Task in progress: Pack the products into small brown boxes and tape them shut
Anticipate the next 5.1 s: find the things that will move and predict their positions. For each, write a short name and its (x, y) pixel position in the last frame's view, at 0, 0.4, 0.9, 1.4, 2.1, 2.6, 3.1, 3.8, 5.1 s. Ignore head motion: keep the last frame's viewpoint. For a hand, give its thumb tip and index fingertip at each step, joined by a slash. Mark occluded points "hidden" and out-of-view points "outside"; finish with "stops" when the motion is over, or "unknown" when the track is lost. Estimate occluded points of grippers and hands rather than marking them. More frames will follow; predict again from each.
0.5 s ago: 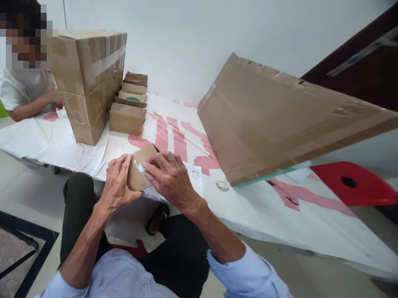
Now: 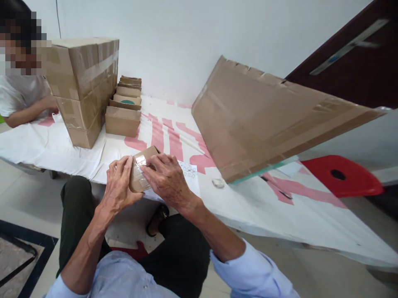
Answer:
left hand: (137, 190)/(134, 156) (139, 190)/(137, 156) (140, 191)/(138, 157) (139, 191)/(138, 158) (139, 192)/(139, 159) (139, 193)/(138, 160) (139, 192)/(139, 159) (141, 193)/(141, 161) (140, 196)/(141, 163)

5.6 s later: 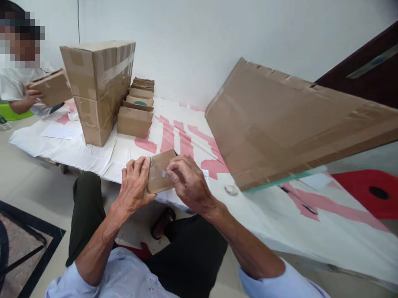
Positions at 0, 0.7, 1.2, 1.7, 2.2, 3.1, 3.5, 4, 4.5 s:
small brown cardboard box: (161, 171) (135, 160) (130, 159) (134, 161) (138, 163) (141, 166) stops
green utility knife: hidden (176, 169) (176, 169) (176, 169) (176, 169) (172, 173) (173, 173) (172, 171) (180, 160)
left hand: (150, 191)/(151, 158) (121, 174)/(116, 147) (121, 175)/(117, 154) unknown
right hand: (169, 169)/(167, 175) (224, 175)/(224, 178) (204, 176)/(202, 178) (201, 176)/(199, 177) (198, 180)/(195, 182) (170, 181)/(173, 180) (174, 180)/(174, 178) (175, 177)/(173, 176) (185, 165)/(180, 167)

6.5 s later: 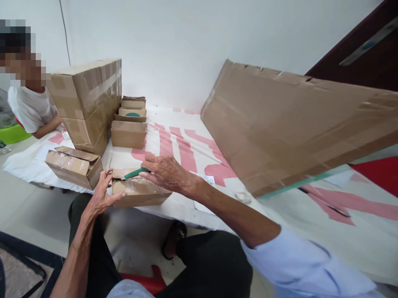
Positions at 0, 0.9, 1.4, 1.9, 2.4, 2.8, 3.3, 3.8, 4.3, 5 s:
green utility knife: (137, 173) (177, 179) (182, 191) stops
left hand: (124, 192)/(120, 177) (126, 193)/(121, 171) (129, 200)/(123, 172) (131, 201)/(125, 174) (131, 197)/(127, 181) (127, 184)/(123, 190) (126, 185)/(123, 190) (126, 185)/(123, 190) (128, 185)/(125, 191) (130, 186)/(126, 191)
right hand: (141, 173)/(145, 171) (181, 182)/(178, 181) (139, 180)/(133, 176) (134, 180)/(131, 184) (135, 180)/(132, 183) (136, 181)/(132, 184) (138, 182)/(134, 186) (134, 181)/(132, 185) (142, 188)/(136, 190) (143, 190)/(137, 193)

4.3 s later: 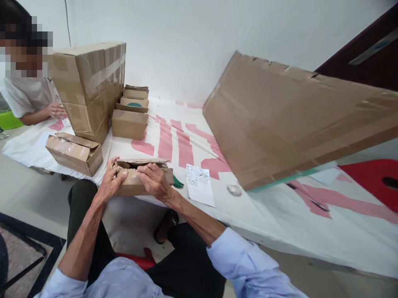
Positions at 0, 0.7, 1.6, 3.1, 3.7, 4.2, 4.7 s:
left hand: (126, 172)/(123, 178) (128, 172)/(124, 178) (130, 172)/(124, 178) (135, 171)/(130, 177) stops
right hand: (140, 175)/(134, 178) (141, 177)/(135, 180) (139, 175)/(136, 179) (147, 175)/(147, 181) (150, 169)/(149, 173) (144, 178)/(142, 183) (141, 178)/(142, 183)

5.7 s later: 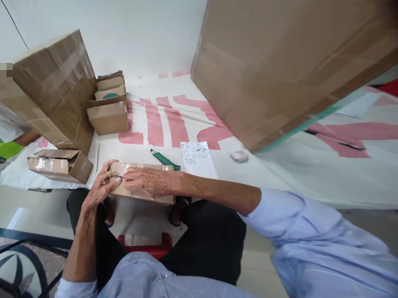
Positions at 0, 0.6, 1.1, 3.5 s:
crumpled wad of clear tape: (239, 156) (239, 156) (239, 156) (244, 143)

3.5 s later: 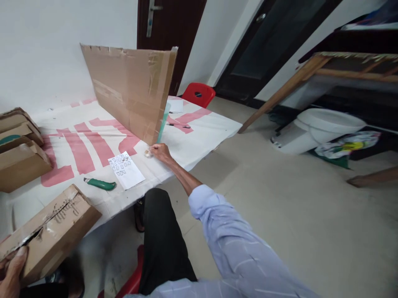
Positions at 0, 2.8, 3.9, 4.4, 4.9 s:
crumpled wad of clear tape: (148, 152) (145, 156) (149, 160) (137, 162) (138, 182)
right hand: (150, 149)/(150, 153) (143, 157)/(145, 160) (147, 158)/(149, 164) (134, 162)/(131, 161) (87, 240)/(87, 244)

